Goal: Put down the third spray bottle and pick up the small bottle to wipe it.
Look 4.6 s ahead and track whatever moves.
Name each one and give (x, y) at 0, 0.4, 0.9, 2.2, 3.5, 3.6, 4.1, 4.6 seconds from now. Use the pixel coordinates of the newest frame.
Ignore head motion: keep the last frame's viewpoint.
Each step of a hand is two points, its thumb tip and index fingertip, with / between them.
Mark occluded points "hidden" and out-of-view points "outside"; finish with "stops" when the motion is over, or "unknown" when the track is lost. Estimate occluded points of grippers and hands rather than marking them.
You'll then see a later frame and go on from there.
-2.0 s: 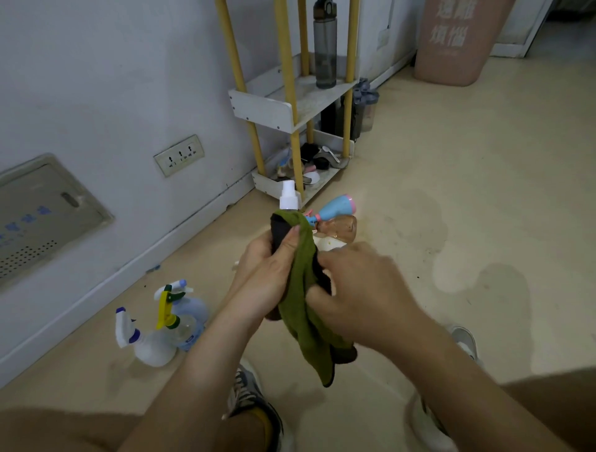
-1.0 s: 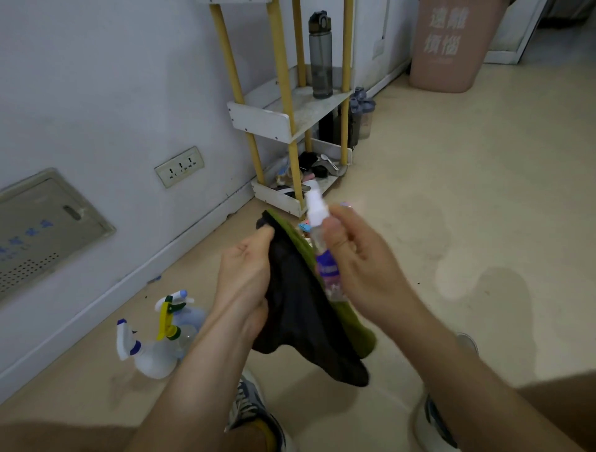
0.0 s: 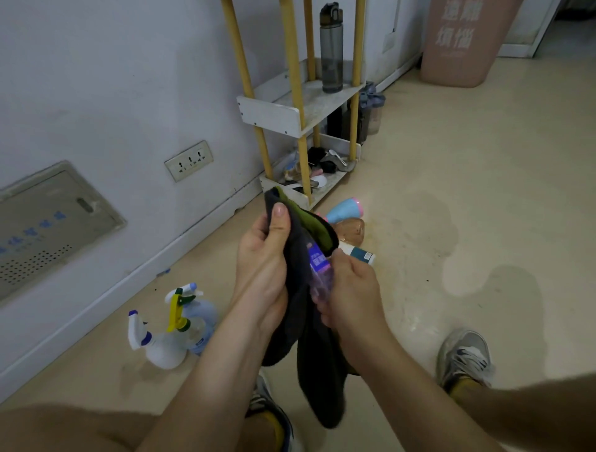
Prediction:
small clear spray bottle with purple label: (316, 256) (303, 253) (290, 245) (369, 269) (360, 261) (355, 249) (310, 260) (307, 245)
green and black cloth: (305, 308) (300, 274) (283, 278) (342, 315) (346, 302) (356, 304) (314, 308) (324, 305)
left hand: (283, 207)/(302, 213) (273, 204)/(291, 216) (262, 194)/(289, 210) (333, 251)/(340, 262) (344, 250)/(359, 234) (352, 259)/(351, 228) (288, 206)/(300, 223) (330, 249)/(323, 246)
right hand: (336, 248)/(315, 271) (327, 248)/(320, 273) (307, 261)/(291, 287) (347, 251)/(337, 256) (363, 241)/(351, 230) (365, 243)/(353, 218) (323, 276)/(325, 268) (323, 281)/(319, 275)

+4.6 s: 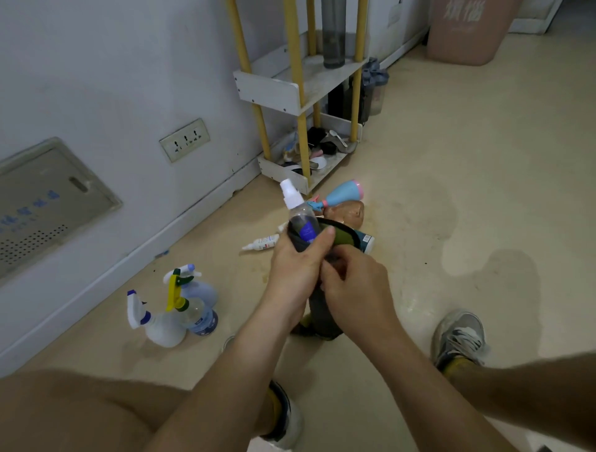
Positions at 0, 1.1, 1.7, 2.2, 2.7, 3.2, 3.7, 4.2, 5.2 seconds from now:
small clear spray bottle with purple label: (304, 224) (348, 203) (361, 230) hidden hidden hidden (348, 198) (356, 222) (333, 244)
green and black cloth: (321, 284) (332, 276) (328, 299) (330, 306) (331, 260) (341, 294) (361, 282) (337, 320) (321, 283)
left hand: (328, 228)/(322, 226) (345, 218)/(338, 193) (370, 243)/(368, 241) (346, 209)/(353, 239) (334, 167)/(327, 183) (314, 180)/(336, 184) (364, 213)/(364, 208) (340, 193)/(365, 199) (306, 213)/(315, 217)
right hand: (321, 261)/(317, 254) (346, 218)/(327, 223) (368, 197)/(361, 197) (348, 220)/(336, 205) (324, 254)/(328, 237) (348, 246)/(342, 237) (361, 259)/(348, 262) (350, 226)/(339, 226) (333, 262)/(347, 234)

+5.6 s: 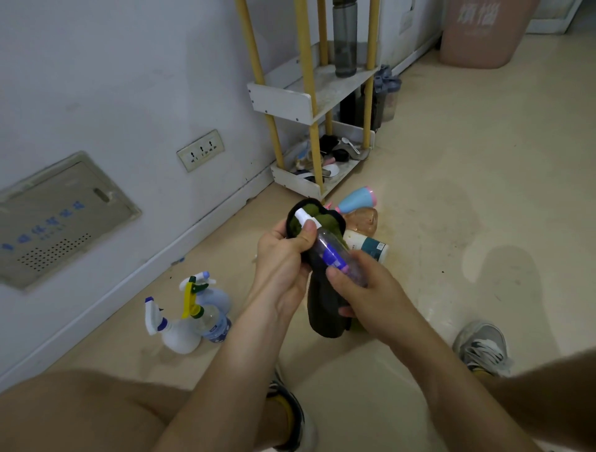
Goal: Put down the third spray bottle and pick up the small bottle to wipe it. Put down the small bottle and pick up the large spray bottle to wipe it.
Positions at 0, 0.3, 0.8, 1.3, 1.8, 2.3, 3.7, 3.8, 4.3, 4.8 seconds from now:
small clear spray bottle with purple label: (331, 249) (326, 249) (324, 252) (319, 246) (273, 259) (302, 259) (244, 301) (242, 301) (236, 303) (236, 303)
green and black cloth: (324, 289) (319, 284) (328, 299) (322, 327) (282, 313) (301, 313) (316, 328) (313, 322) (346, 277) (354, 289)
left hand: (315, 227)/(313, 215) (302, 233)/(299, 212) (317, 226)/(321, 217) (310, 241)/(306, 216) (265, 221)/(278, 218) (300, 265)/(308, 267) (233, 304)/(237, 298) (231, 303)/(235, 298) (265, 298)/(271, 291) (346, 273)/(350, 279)
right hand: (323, 268)/(332, 253) (327, 264)/(323, 245) (318, 271)/(331, 250) (314, 261)/(324, 264) (267, 263)/(266, 263) (303, 274)/(302, 263) (319, 302)/(322, 306) (321, 287)/(324, 293) (354, 246)/(346, 247) (377, 246)/(379, 240)

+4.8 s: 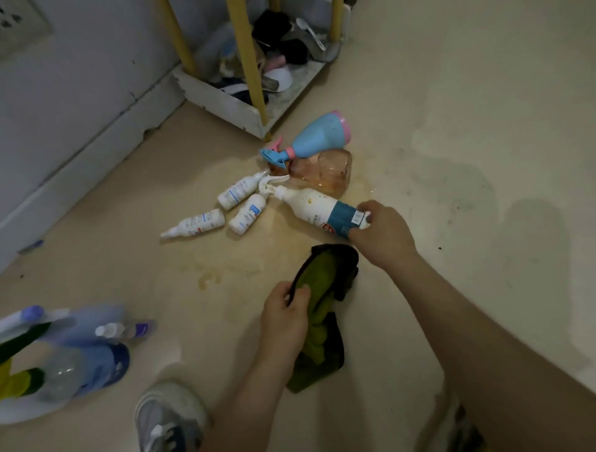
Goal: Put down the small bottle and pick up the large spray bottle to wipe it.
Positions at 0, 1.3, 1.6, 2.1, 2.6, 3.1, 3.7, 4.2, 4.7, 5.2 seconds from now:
green and black cloth: (319, 312) (224, 336) outside hidden hidden hidden hidden hidden hidden hidden
large white spray bottle with teal label: (321, 209) (262, 151) (129, 135) (340, 152) (338, 114) (350, 158) (250, 312) (236, 189) (257, 244) (299, 272)
left hand: (305, 284)/(312, 291) (287, 306)/(234, 214) unknown
right hand: (355, 230)/(358, 215) (261, 357)/(303, 290) unknown

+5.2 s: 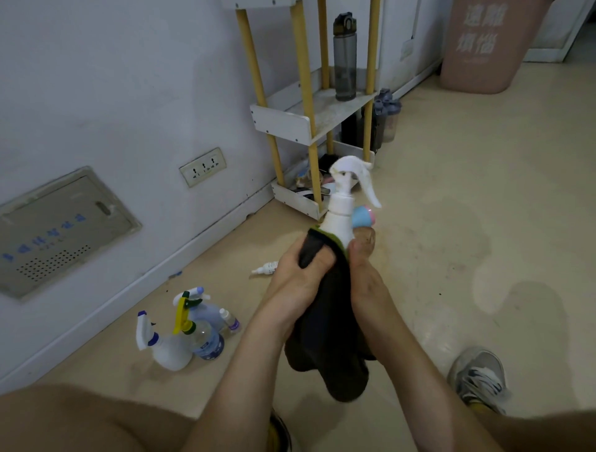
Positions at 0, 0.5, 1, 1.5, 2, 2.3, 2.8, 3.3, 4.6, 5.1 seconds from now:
green and black cloth: (328, 317) (319, 324) (335, 329) (332, 318) (350, 308) (338, 298) (359, 306) (346, 313) (313, 297) (313, 285)
large white spray bottle with teal label: (337, 233) (336, 240) (327, 221) (342, 229) (369, 227) (359, 232) (381, 219) (370, 237) (364, 326) (375, 345)
left hand: (334, 247)/(335, 240) (304, 214)/(306, 241) (347, 224)/(345, 236) (319, 212)/(327, 232) (346, 245)/(335, 228) (316, 239)/(329, 242) (371, 271)/(347, 223) (276, 232)/(302, 236) (364, 173)/(356, 180) (332, 184)/(332, 172)
right hand: (352, 239)/(320, 241) (330, 259)/(319, 247) (309, 294)/(307, 262) (351, 239)/(325, 245) (351, 214)/(334, 228) (340, 218)/(331, 222) (372, 193)/(356, 212) (384, 171)/(358, 202) (344, 215)/(327, 248) (319, 225)/(318, 271)

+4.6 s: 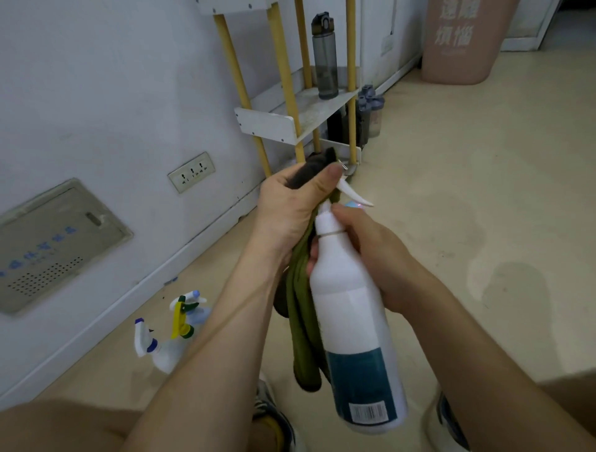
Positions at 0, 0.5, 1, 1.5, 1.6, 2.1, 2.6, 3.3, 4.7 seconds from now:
green and black cloth: (301, 289) (301, 278) (292, 270) (312, 335) (329, 357) (316, 327) (338, 332) (336, 355) (333, 204)
large white spray bottle with teal label: (350, 312) (362, 330) (347, 326) (345, 291) (350, 293) (355, 285) (358, 285) (340, 263) (321, 246)
left hand: (341, 167)/(336, 175) (312, 180)/(312, 168) (294, 169)/(303, 196) (296, 217)/(320, 225) (327, 237)/(335, 236) (323, 229)/(334, 240) (344, 239)/(352, 215) (328, 239)/(325, 223) (322, 251)/(313, 242)
right hand: (326, 208)/(311, 241) (302, 219)/(306, 264) (309, 285)/(307, 274) (303, 270)/(327, 236) (317, 259)/(335, 233) (321, 259)/(332, 238) (336, 251)/(345, 229) (326, 224)/(335, 215) (332, 201)/(322, 192)

